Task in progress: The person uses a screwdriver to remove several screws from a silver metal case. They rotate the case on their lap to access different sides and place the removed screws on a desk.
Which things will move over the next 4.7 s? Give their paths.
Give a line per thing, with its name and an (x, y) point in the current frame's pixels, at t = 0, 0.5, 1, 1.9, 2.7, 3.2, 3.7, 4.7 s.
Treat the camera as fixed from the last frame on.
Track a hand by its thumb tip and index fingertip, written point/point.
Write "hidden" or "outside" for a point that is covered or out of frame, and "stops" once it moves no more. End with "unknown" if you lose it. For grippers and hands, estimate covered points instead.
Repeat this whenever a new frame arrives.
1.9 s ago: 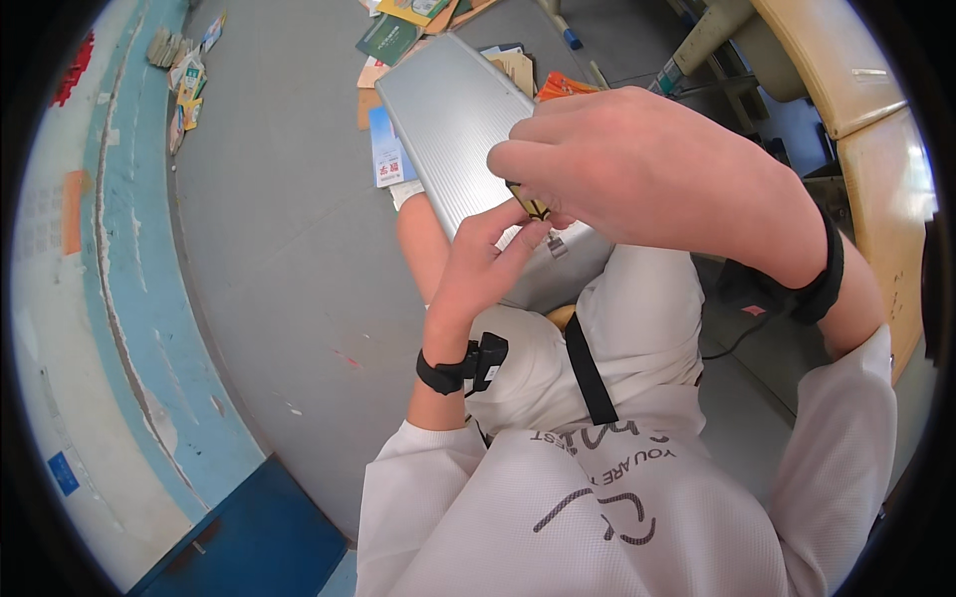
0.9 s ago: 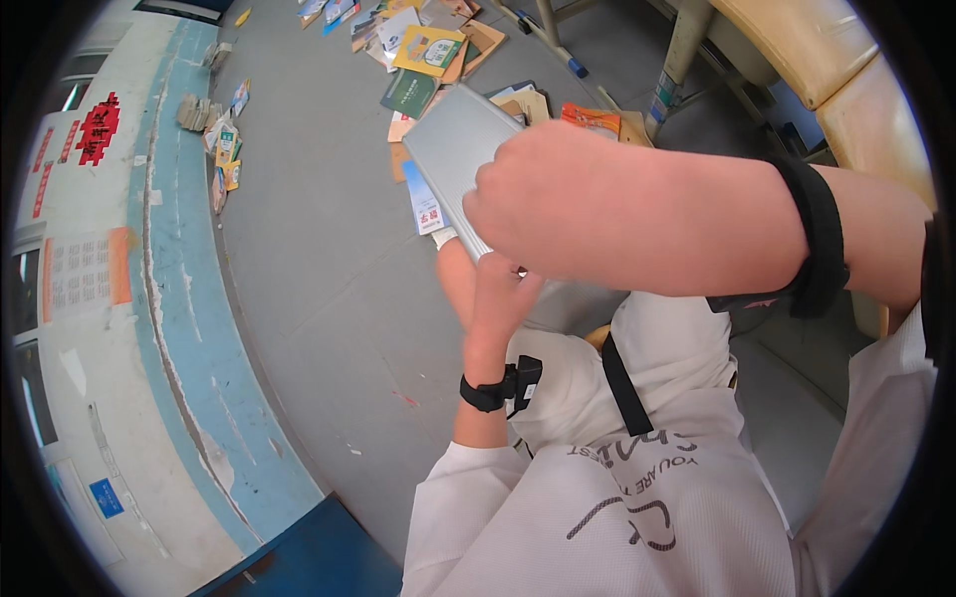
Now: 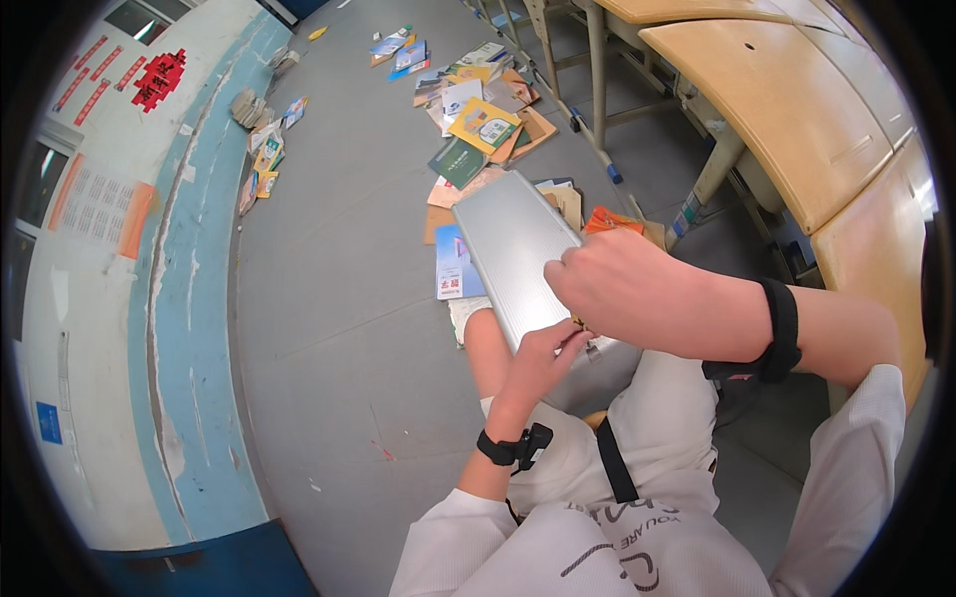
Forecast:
silver metal case: (520, 261) (519, 255) (524, 265) (523, 264) (521, 264) (537, 279) stops
yellow and black screwdriver: (580, 322) (581, 322) (583, 322) (583, 315) (577, 317) (543, 299) (512, 320) (556, 329)
left hand: (583, 335)/(584, 324) (587, 334)/(585, 324) (587, 330)/(586, 324) (591, 329)/(584, 318) (586, 325)/(582, 313) (561, 319)/(565, 318) (528, 334)/(534, 335) (548, 349)/(555, 347)
right hand: (598, 304)/(596, 289) (587, 319)/(576, 302) (615, 307)/(596, 294) (604, 304)/(598, 286) (600, 310)/(585, 289) (594, 276)/(599, 277) (587, 338)/(596, 331) (873, 343)/(875, 344)

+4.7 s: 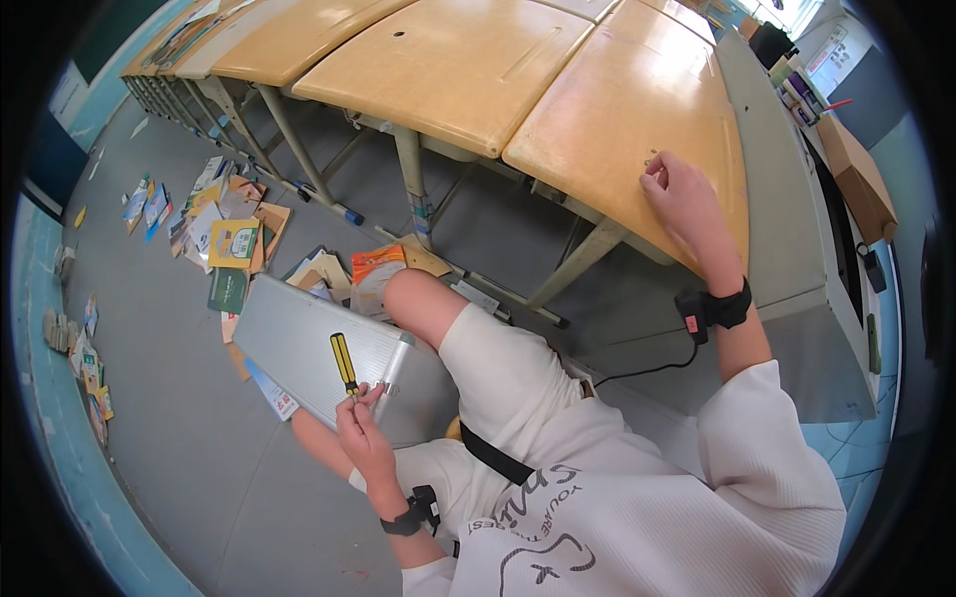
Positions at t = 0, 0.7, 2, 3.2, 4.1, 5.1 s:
silver metal case: (332, 355) (332, 355) (332, 355) (331, 362) (297, 328) (300, 345)
yellow and black screwdriver: (351, 385) (347, 388) (327, 391) (396, 336) (424, 329) (415, 378)
small metal corner bracket: (384, 388) (392, 387) (703, 209) hidden hidden hidden
left hand: (356, 406)/(363, 400) (353, 407)/(361, 401) (341, 409)/(348, 401) (275, 399)/(275, 400) (222, 328)/(227, 321) (243, 374)/(263, 379)
right hand: (645, 179)/(650, 178) (403, 397)/(385, 380) (716, 219)/(719, 211) (373, 313)/(388, 347) (393, 322)/(394, 312) (387, 378)/(409, 387)

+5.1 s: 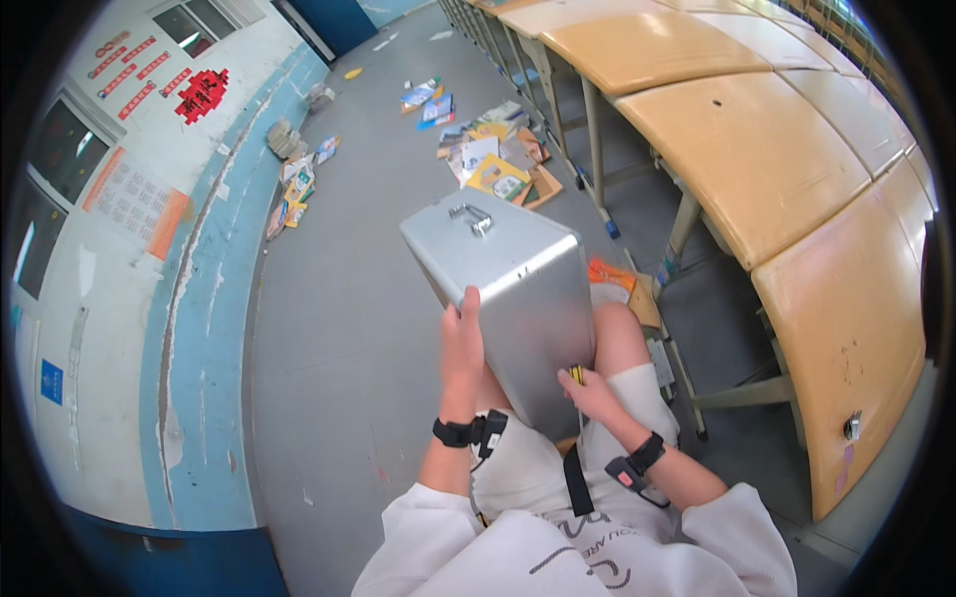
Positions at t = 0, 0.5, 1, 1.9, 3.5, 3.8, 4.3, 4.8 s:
silver metal case: (512, 298) (526, 289) (539, 303) (544, 345) (544, 331) (544, 337) (553, 333) (544, 315)
yellow and black screwdriver: (578, 388) (654, 341) (644, 315) hidden (729, 305) (707, 276) (639, 334) (655, 343)
left hand: (469, 291)/(476, 303) (522, 317)/(519, 327) (524, 368)/(517, 356) (488, 319)/(503, 322) (487, 276)/(493, 278) (486, 287)/(491, 288) (498, 274)/(505, 277) (489, 277)/(486, 255)
right hand: (560, 372)/(568, 391) (647, 313)/(630, 324) (623, 310)/(622, 307) (581, 287)/(590, 289) (863, 252)/(823, 229) (755, 207)/(703, 208) (614, 309)/(620, 323) (634, 342)/(636, 340)

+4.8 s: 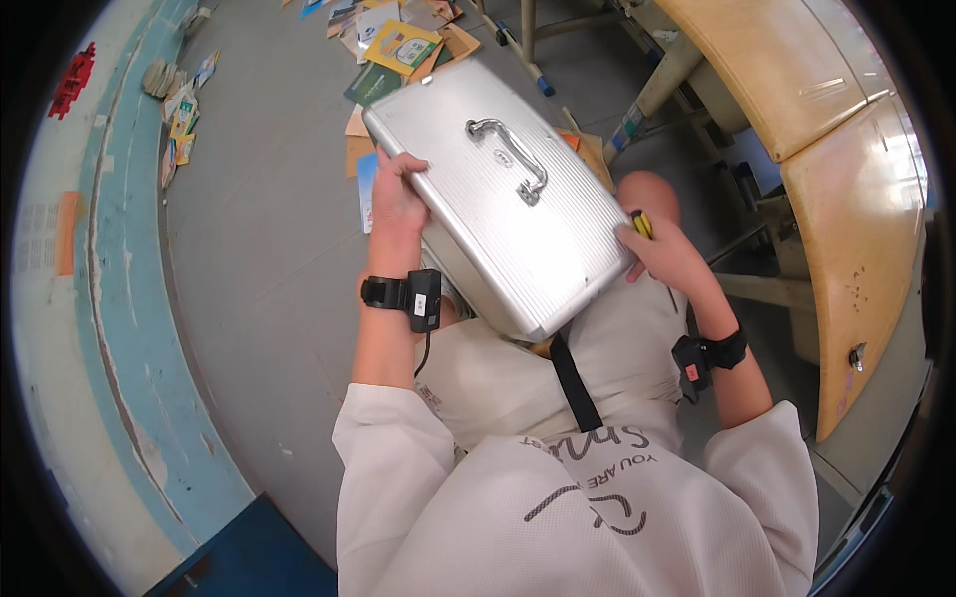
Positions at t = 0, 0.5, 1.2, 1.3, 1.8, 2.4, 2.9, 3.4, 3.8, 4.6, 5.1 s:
silver metal case: (496, 197) (508, 155) (516, 196) (518, 197) (502, 194) (509, 184) (514, 190) (506, 212) stops
yellow and black screwdriver: (644, 228) (660, 244) (612, 241) (612, 252) (667, 181) (578, 95) (569, 95) (520, 107) (509, 119) (499, 136) (505, 132)
left hand: (416, 157)/(406, 131) (494, 181)/(467, 151) (475, 180)/(468, 158) (486, 200)/(476, 183) (473, 222)/(421, 206) (529, 197)/(512, 173) (530, 198)/(514, 175) (536, 143)/(544, 143) (531, 149)/(536, 147) (516, 158)/(526, 150) (528, 152)/(535, 147)
right hand: (620, 227)/(616, 222) (632, 230)/(618, 217) (587, 206)/(586, 216) (586, 218)/(588, 228) (680, 119)/(658, 170) (583, 23)/(580, 81) (554, 37)/(566, 84) (473, 62)/(529, 68) (487, 42)/(501, 38) (476, 85)/(489, 78) (437, 49)/(462, 65)

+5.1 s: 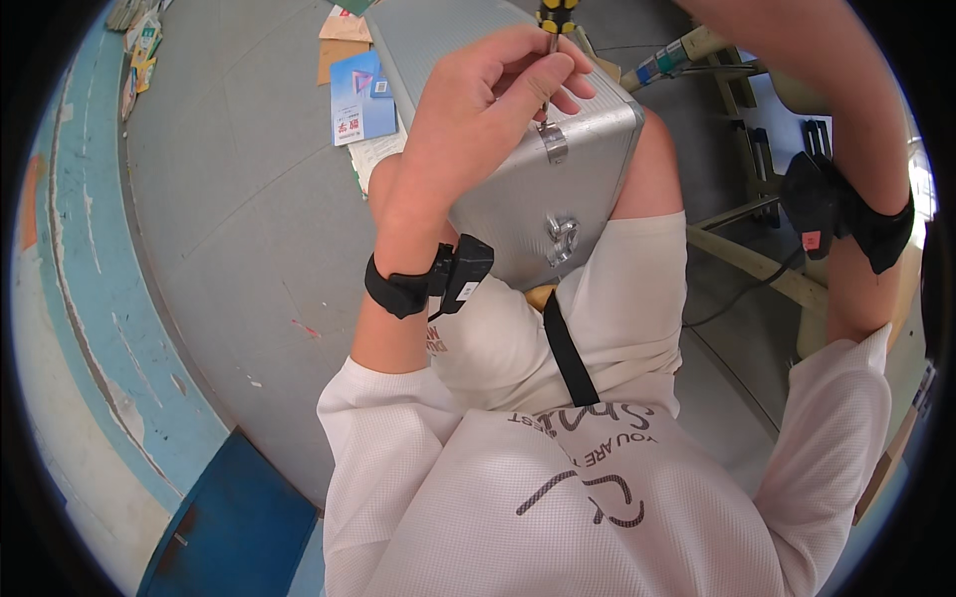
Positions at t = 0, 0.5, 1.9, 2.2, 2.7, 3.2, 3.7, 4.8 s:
silver metal case: (520, 157) (520, 157) (520, 157) (520, 157) (520, 157) (520, 157) (520, 157) (500, 113)
yellow and black screwdriver: (554, 33) (558, 34) (571, 19) outside (404, 9) (387, 0) outside (684, 224)
tiny metal screw: hidden hidden (552, 124) (552, 124) (749, 218) (836, 292) (872, 335) hidden
left hand: (572, 68)/(578, 63) (562, 62)/(575, 62) (575, 59)/(584, 47) (496, 33)/(502, 13) (450, 33)/(456, 17) (416, 33)/(429, 11) (531, 40)/(542, 21) (531, 159)/(540, 134)
right hand: outside outside outside (554, 93)/(575, 93) (553, 146)/(551, 126) (676, 118)/(686, 108) (869, 330)/(867, 331) (583, 178)/(591, 164)

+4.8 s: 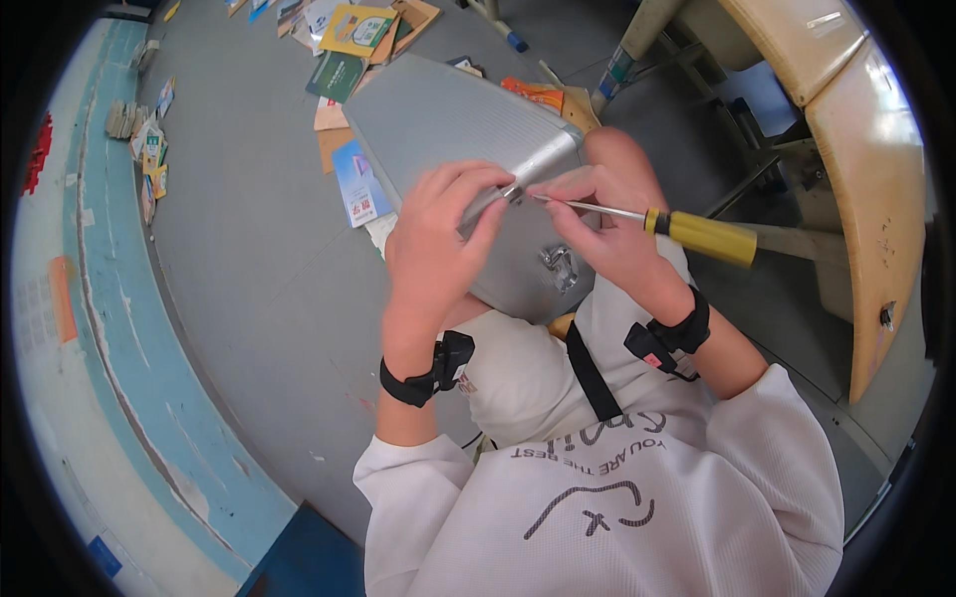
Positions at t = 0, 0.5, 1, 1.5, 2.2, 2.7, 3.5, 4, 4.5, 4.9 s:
yellow and black screwdriver: (651, 221) (610, 277) (611, 275) (621, 266) (621, 237) (622, 241) (628, 241) (635, 247) stops
left hand: (498, 206)/(500, 183) (517, 247)/(512, 238) (527, 235)/(556, 235) (531, 206)/(555, 190) (524, 198)/(542, 180) (534, 204)/(561, 192) (540, 200)/(562, 185) (542, 199)/(563, 184) (539, 198)/(558, 178) (542, 199)/(557, 179)
right hand: (549, 209)/(552, 194) (537, 228)/(545, 214) (540, 223)/(548, 215) (546, 213)/(539, 196) (679, 279)/(698, 314) (683, 308)/(700, 304) (671, 278)/(679, 257) (683, 296)/(680, 269) (677, 290)/(673, 262) (673, 271)/(674, 251)

